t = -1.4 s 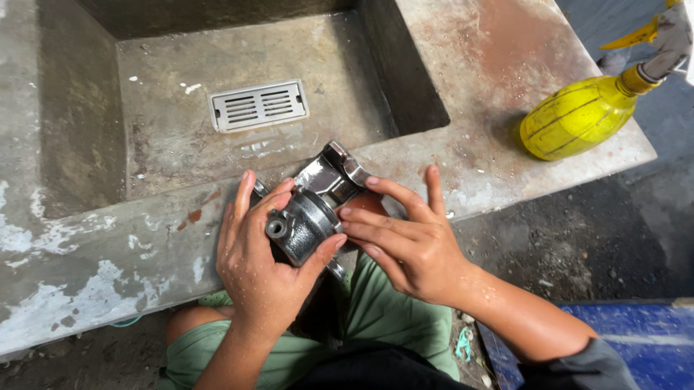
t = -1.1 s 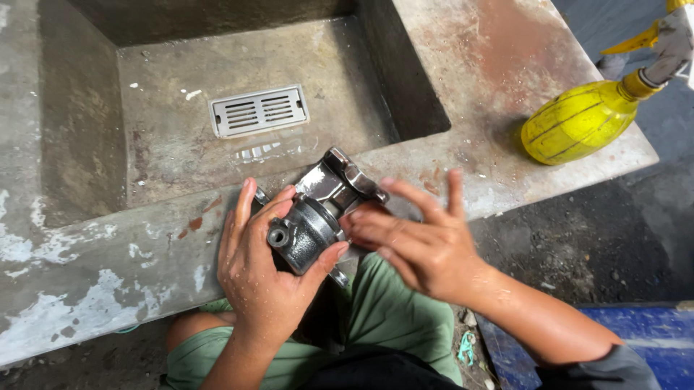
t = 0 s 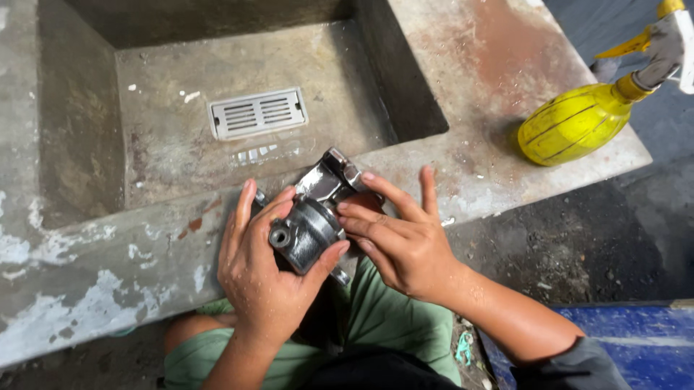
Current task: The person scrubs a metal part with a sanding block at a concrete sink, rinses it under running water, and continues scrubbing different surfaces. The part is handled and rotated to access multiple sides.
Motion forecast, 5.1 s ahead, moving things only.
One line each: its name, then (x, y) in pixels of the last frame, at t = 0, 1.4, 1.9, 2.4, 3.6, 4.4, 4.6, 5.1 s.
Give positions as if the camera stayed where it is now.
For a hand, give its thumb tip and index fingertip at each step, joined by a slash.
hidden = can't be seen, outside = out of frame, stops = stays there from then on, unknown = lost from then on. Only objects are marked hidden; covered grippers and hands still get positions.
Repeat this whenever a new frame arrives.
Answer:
reddish-brown sandpaper piece: (363, 205) (336, 234) (329, 215) (324, 197) (337, 228) (305, 201) (340, 231) (338, 224)
left hand: (344, 244)/(287, 209) (342, 260)/(285, 191) (340, 260)/(286, 189) (340, 260)/(285, 191) (342, 261)/(280, 189) (342, 256)/(275, 189) stops
right hand: (367, 235)/(352, 222) (345, 253)/(322, 231) (344, 250)/(318, 223) (332, 238)/(304, 210) (353, 255)/(324, 228) (330, 238)/(295, 211) (356, 252)/(323, 227) (353, 251)/(321, 225)

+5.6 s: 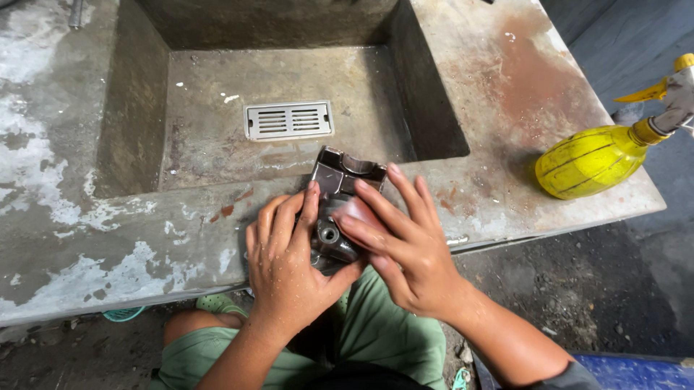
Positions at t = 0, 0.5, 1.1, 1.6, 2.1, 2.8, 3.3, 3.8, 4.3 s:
reddish-brown sandpaper piece: (359, 219) (355, 214) (365, 233) (368, 236) (364, 228) (362, 229) (363, 230) (362, 236) (368, 243)
right hand: (372, 247)/(343, 218) (368, 247)/(340, 217) (375, 259)/(348, 224) (379, 261)/(352, 225) (372, 258)/(344, 220) (372, 251)/(347, 219) (373, 246)/(345, 216) (374, 250)/(349, 218) (378, 252)/(354, 221)

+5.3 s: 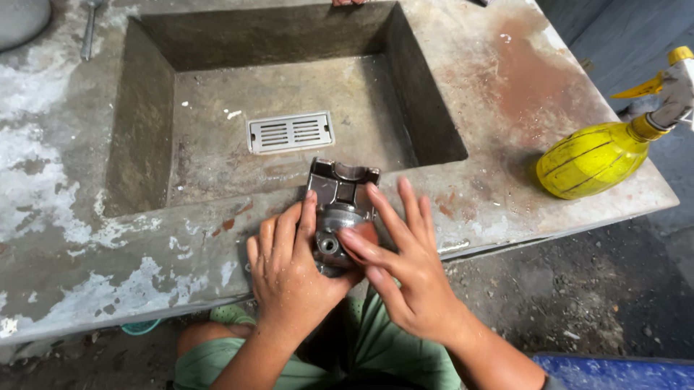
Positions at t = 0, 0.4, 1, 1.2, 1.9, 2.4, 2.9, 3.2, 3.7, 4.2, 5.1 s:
reddish-brown sandpaper piece: (361, 238) (338, 207) (348, 214) (366, 251) (369, 233) (330, 229) (334, 230) (355, 258) (356, 262) (397, 214) (377, 226)
right hand: (366, 259)/(340, 230) (343, 231)/(315, 209) (350, 239)/(322, 212) (375, 266)/(350, 236) (376, 242)/(362, 216) (362, 258)/(340, 225) (356, 255)/(337, 217) (373, 269)/(354, 232) (377, 276)/(357, 237) (418, 216)/(398, 206) (364, 227)/(376, 207)

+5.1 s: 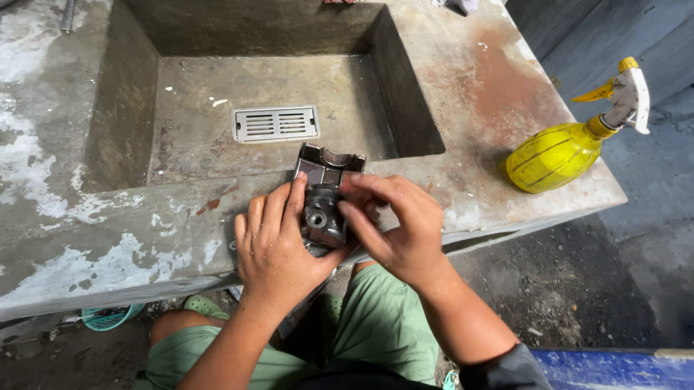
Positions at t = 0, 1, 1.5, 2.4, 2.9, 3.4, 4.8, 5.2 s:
reddish-brown sandpaper piece: (362, 203) (354, 234) (351, 236) (355, 210) (353, 208) (362, 219) (362, 231) (366, 231)
left hand: (353, 244)/(300, 173) (347, 243)/(298, 174) (339, 237)/(299, 173) (334, 234)/(300, 172) (336, 236)/(299, 173) (337, 231)/(298, 170) stops
right hand: (349, 204)/(362, 183) (340, 230)/(341, 215) (344, 232)/(334, 214) (358, 227)/(335, 200) (357, 228)/(335, 202) (370, 235)/(348, 208) (360, 242)/(345, 208) (362, 249)/(347, 215)

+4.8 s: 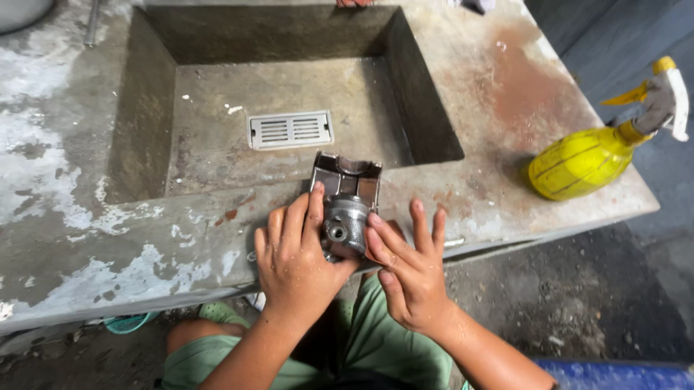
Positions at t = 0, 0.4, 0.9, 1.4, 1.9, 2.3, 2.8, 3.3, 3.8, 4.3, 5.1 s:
reddish-brown sandpaper piece: (380, 243) (384, 242) (379, 238) (360, 236) (377, 249) (373, 250) (359, 245) (353, 244) (371, 256) (365, 248) (369, 240)
left hand: (355, 244)/(316, 184) (356, 240)/(317, 184) (356, 240)/(318, 182) (355, 235)/(321, 183) (354, 239)/(318, 186) (356, 239)/(319, 188) (352, 231)/(318, 182) (344, 227)/(320, 183) (355, 238)/(319, 185) (351, 228)/(318, 182) (353, 230)/(321, 183)
right hand: (378, 254)/(362, 220) (380, 261)/(365, 226) (377, 255)/(362, 220) (369, 258)/(356, 225) (372, 264)/(360, 229) (369, 266)/(355, 228) (366, 260)/(360, 222) (361, 260)/(356, 220) (368, 262)/(363, 221) (365, 256)/(361, 215) (371, 252)/(364, 211)

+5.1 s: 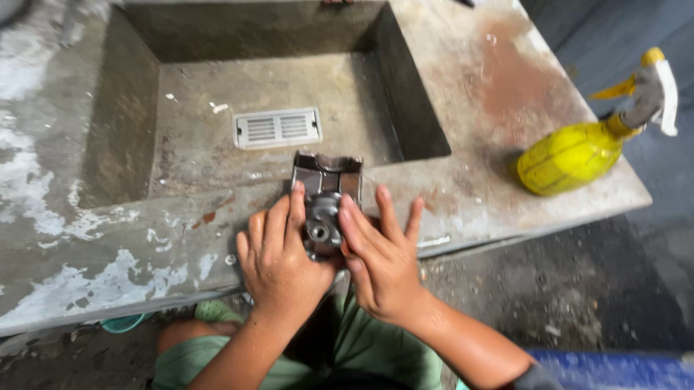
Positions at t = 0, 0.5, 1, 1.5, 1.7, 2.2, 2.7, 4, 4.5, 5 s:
reddish-brown sandpaper piece: (349, 243) (334, 243) (360, 223) (353, 224) (353, 210) (345, 207) (343, 206) (348, 230) stops
left hand: (335, 232)/(298, 185) (333, 231)/(298, 184) (341, 242)/(296, 185) (343, 244)/(296, 185) (340, 243)/(297, 185) (336, 245)/(301, 179) (332, 247)/(305, 182) (340, 248)/(302, 184) stops
right hand: (352, 256)/(343, 214) (344, 259)/(335, 214) (358, 238)/(342, 214) (350, 241)/(342, 234) (349, 233)/(341, 226) (351, 231)/(341, 225) (353, 231)/(341, 228) (358, 241)/(353, 196) (364, 235)/(352, 194) (360, 238)/(350, 190)

